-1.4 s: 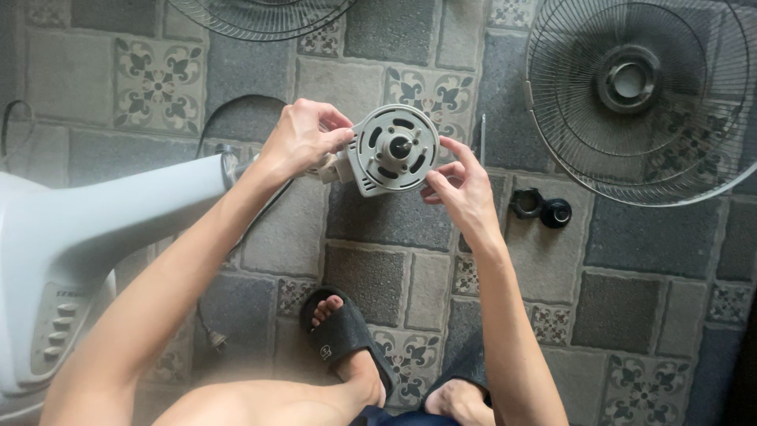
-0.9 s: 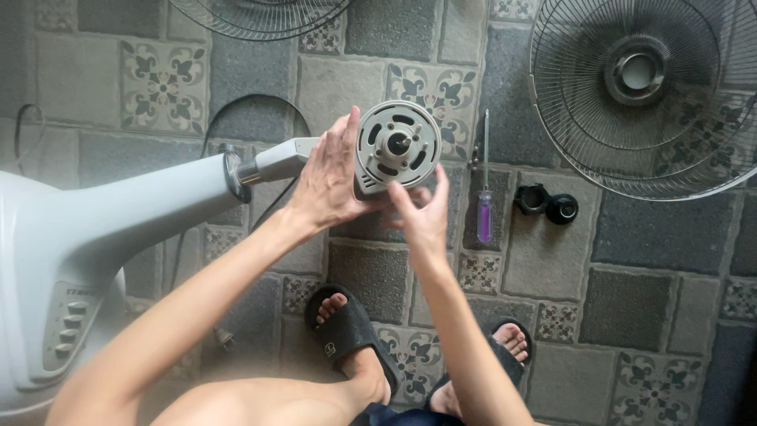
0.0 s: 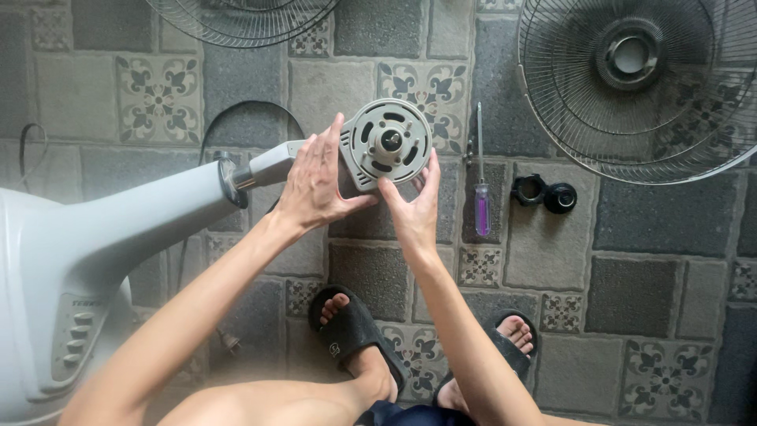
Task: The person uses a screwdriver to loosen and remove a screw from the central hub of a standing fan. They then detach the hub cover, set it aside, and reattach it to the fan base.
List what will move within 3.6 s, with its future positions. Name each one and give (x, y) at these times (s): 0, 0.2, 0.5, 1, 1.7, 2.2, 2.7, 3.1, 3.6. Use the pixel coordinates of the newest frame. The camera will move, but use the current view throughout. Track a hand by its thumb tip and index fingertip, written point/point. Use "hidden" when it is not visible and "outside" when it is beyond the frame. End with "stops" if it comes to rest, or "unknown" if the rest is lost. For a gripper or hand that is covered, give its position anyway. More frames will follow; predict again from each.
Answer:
round grey slotted fan motor hub cover: (388, 142) (388, 143) (389, 143) (377, 141) (373, 140) (366, 150) (389, 151) (385, 153) (377, 156)
left hand: (375, 202)/(334, 115) (378, 199)/(333, 116) (378, 199)/(337, 114) (368, 151)/(319, 98) (343, 172)/(351, 188) (334, 180)/(337, 198) (376, 104)/(368, 105) (381, 110)/(379, 109) (378, 115)/(378, 113)
right hand: (383, 180)/(433, 148) (411, 162)/(439, 136) (424, 149)/(431, 127) (385, 91)/(381, 94) (363, 97)/(349, 103) (357, 108)/(345, 112) (391, 105)/(381, 104) (396, 108)/(385, 107) (413, 118)/(401, 111)

